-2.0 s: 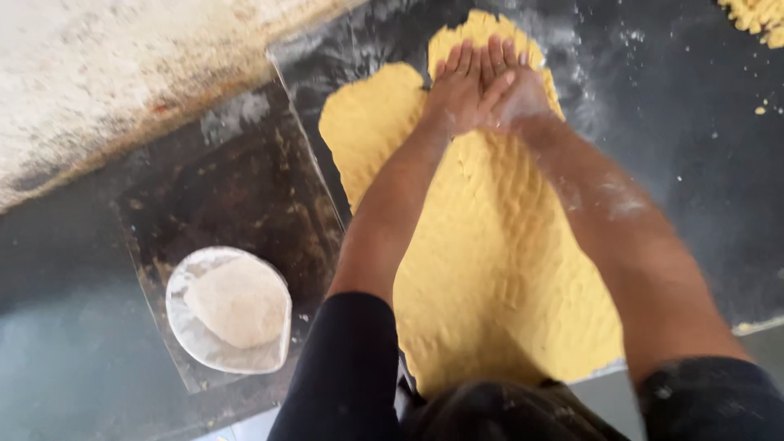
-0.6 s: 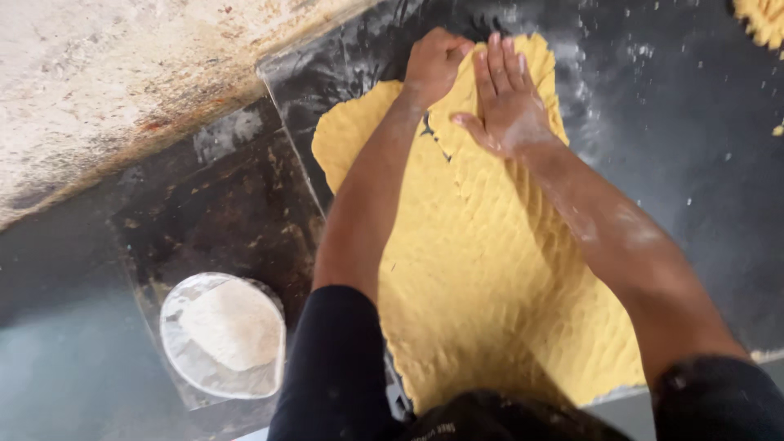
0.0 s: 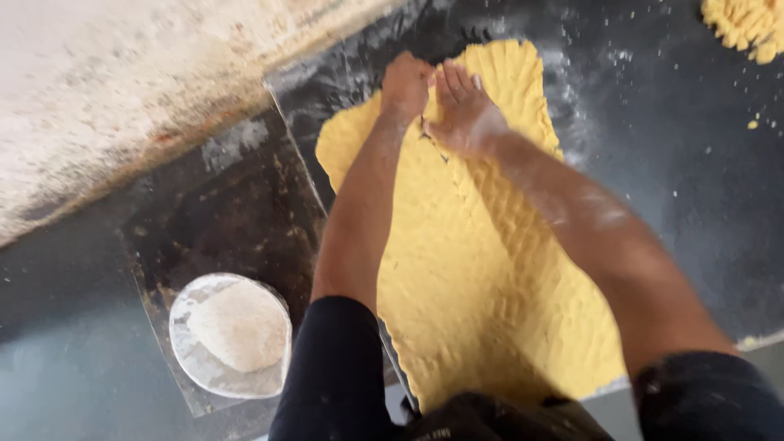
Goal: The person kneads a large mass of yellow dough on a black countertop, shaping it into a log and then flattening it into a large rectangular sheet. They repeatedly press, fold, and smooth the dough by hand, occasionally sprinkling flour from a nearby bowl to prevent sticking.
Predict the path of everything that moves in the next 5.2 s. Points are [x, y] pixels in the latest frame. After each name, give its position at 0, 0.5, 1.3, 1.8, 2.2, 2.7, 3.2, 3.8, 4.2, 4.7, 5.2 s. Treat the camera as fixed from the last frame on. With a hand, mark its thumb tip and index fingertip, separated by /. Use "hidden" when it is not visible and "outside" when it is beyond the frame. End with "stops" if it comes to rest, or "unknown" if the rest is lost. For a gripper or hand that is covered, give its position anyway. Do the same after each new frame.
yellow dough sheet: [466, 233] [477, 238] [474, 236] [474, 236] [484, 229] [475, 217] [460, 242] [459, 244] [470, 241] [472, 262] [470, 234]
left hand: [428, 79]/[431, 74] [424, 85]/[427, 67] [439, 129]/[445, 105] [450, 132]/[441, 105] [469, 162]/[457, 123] [479, 204]/[464, 156] [510, 256]/[498, 199] [565, 382]/[570, 305] [583, 363]/[576, 301] [565, 379]/[549, 306] [583, 378]/[586, 312]
right hand: [425, 114]/[441, 61] [426, 124]/[442, 92] [433, 159]/[441, 122] [449, 191]/[455, 146] [450, 205]/[465, 154] [471, 251]/[487, 198] [495, 313]/[520, 267] [598, 427]/[608, 394] outside/[655, 420] outside/[668, 418] [607, 409]/[615, 386]

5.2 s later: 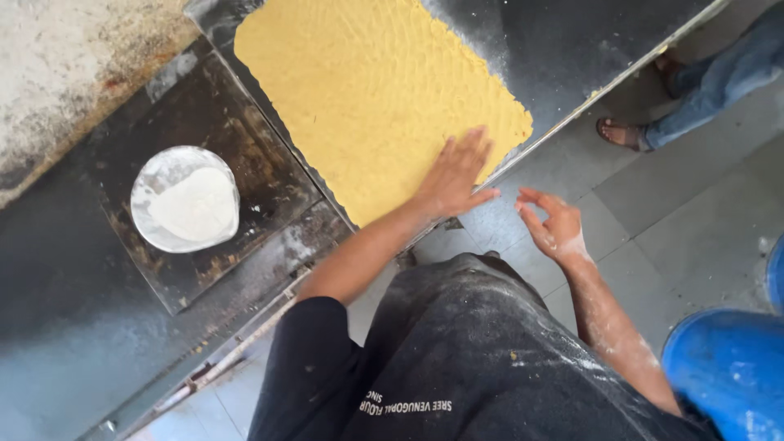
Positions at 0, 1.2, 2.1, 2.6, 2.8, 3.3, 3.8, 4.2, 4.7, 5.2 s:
yellow dough sheet: [374, 96] [372, 84] [369, 91] [372, 63] [364, 74] [370, 80] [374, 75] [384, 77] [383, 102] [383, 97]
left hand: [497, 194]/[487, 140] [496, 117]/[480, 113] [490, 105]/[484, 77] [482, 145]/[485, 102] [481, 147]/[474, 117] [508, 121]/[495, 100] [477, 99]/[467, 74] [473, 115]/[461, 85] [474, 90]/[452, 83] [473, 66]/[452, 62]
right hand: [518, 209]/[522, 192] [474, 128]/[483, 118] [466, 112]/[483, 75] [455, 157]/[484, 114] [464, 159]/[485, 121] [485, 124]/[491, 115] [456, 124]/[471, 80] [451, 131]/[462, 96] [452, 108]/[456, 86] [445, 96]/[451, 62]

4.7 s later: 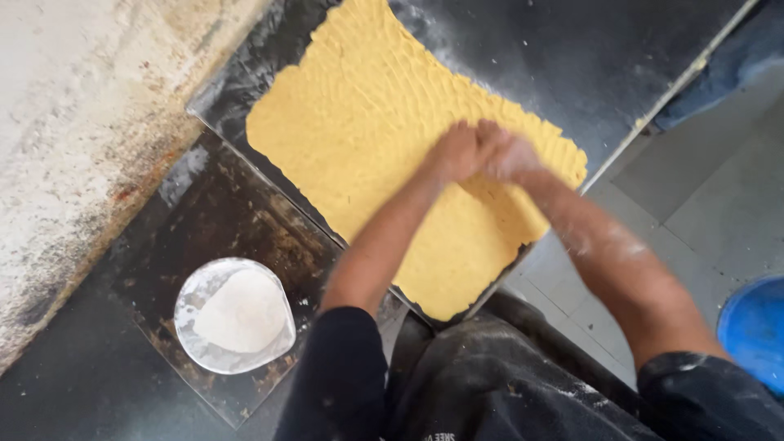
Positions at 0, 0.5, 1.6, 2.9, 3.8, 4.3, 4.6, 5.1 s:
yellow dough sheet: [404, 157] [402, 150] [420, 168] [418, 170] [423, 167] [424, 166] [422, 159] [430, 168]
left hand: [501, 133]/[471, 125] [494, 108]/[465, 102] [473, 125]/[438, 96] [449, 79]/[417, 64] [423, 51]/[393, 25] [417, 30]/[384, 16] [410, 13]/outside [392, 30]/outside
right hand: [476, 150]/[474, 125] [465, 138]/[465, 103] [443, 143]/[442, 100] [431, 118]/[427, 78] [410, 76]/[408, 33] [402, 61]/[391, 21] [392, 38]/outside [380, 31]/[380, 7]

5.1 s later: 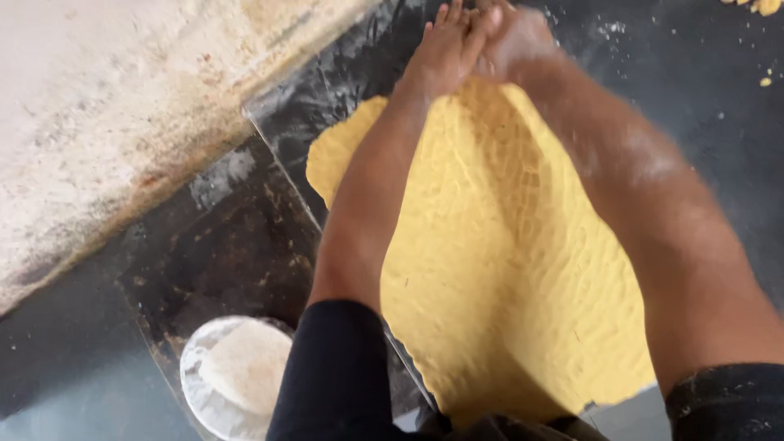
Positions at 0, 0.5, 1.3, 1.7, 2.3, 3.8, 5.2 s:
yellow dough sheet: [478, 220] [481, 217] [506, 206] [495, 198] [493, 219] [480, 224] [497, 214]
left hand: [485, 56]/[477, 9] [498, 66]/[464, 20] [473, 164]/[457, 104] [518, 177]/[479, 137] [531, 155]/[493, 113] [510, 66]/[476, 82] [520, 117]/[491, 53]
right hand: [471, 55]/[479, 23] [466, 93]/[471, 22] [464, 194]/[472, 132] [494, 183]/[491, 143] [494, 165]/[503, 117] [494, 90]/[497, 55] [485, 114]/[502, 49]

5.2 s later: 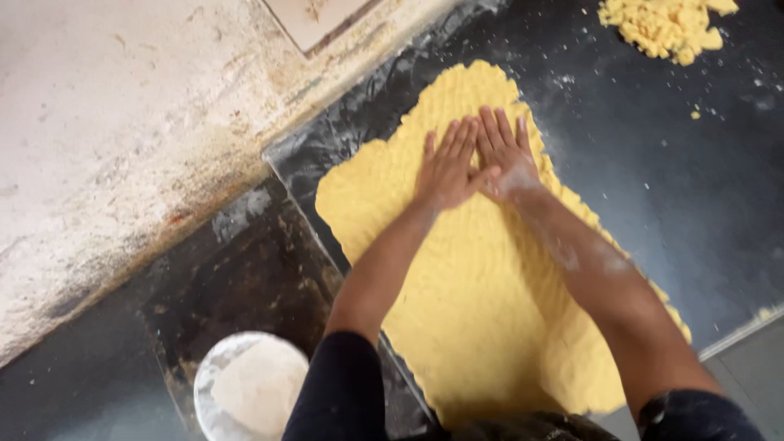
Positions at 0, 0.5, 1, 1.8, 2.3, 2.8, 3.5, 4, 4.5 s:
yellow dough sheet: [484, 251] [479, 261] [472, 256] [469, 272] [465, 256] [471, 276] [481, 267] [497, 264] [484, 259]
left hand: [497, 172]/[472, 124] [516, 264]/[495, 214] [540, 255]/[508, 218] [544, 214]/[520, 182] [538, 195]/[518, 173] [526, 184]/[501, 142] [496, 111]/[482, 94] [515, 200]/[483, 156] [540, 292]/[522, 235]
right hand: [470, 170]/[480, 121] [492, 273]/[504, 227] [504, 254]/[518, 216] [512, 220]/[527, 183] [515, 190]/[522, 168] [496, 188]/[508, 148] [484, 125]/[489, 96] [487, 203]/[493, 158] [513, 300]/[531, 254]

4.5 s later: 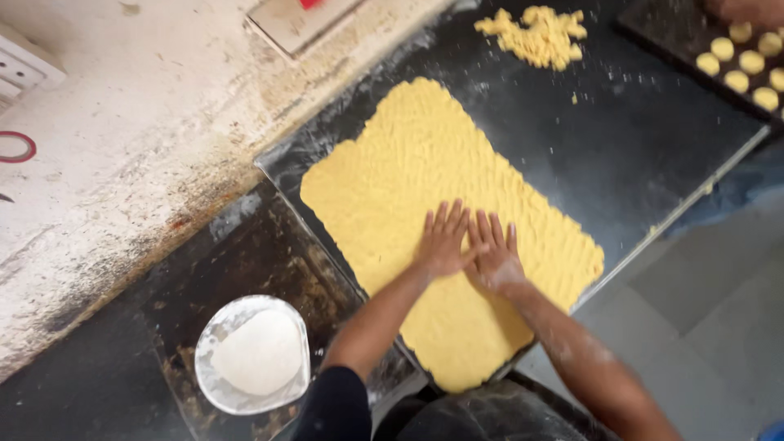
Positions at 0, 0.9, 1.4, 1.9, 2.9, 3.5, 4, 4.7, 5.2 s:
yellow dough sheet: [439, 233] [430, 227] [442, 246] [434, 226] [442, 239] [454, 246] [456, 257] [450, 259] [459, 262]
left hand: [485, 249]/[465, 208] [511, 214]/[487, 186] [501, 190]/[475, 170] [507, 247]/[483, 211] [551, 280]/[516, 239] [548, 233]/[502, 224] [517, 203]/[487, 218] [504, 193]/[456, 192] [460, 164]/[433, 175]
right hand: [467, 263]/[475, 222] [485, 220]/[487, 195] [482, 199]/[486, 172] [489, 251]/[492, 219] [683, 275]/[668, 250] [546, 250]/[526, 220] [500, 222]/[478, 208] [476, 215]/[455, 194] [449, 185]/[428, 170]

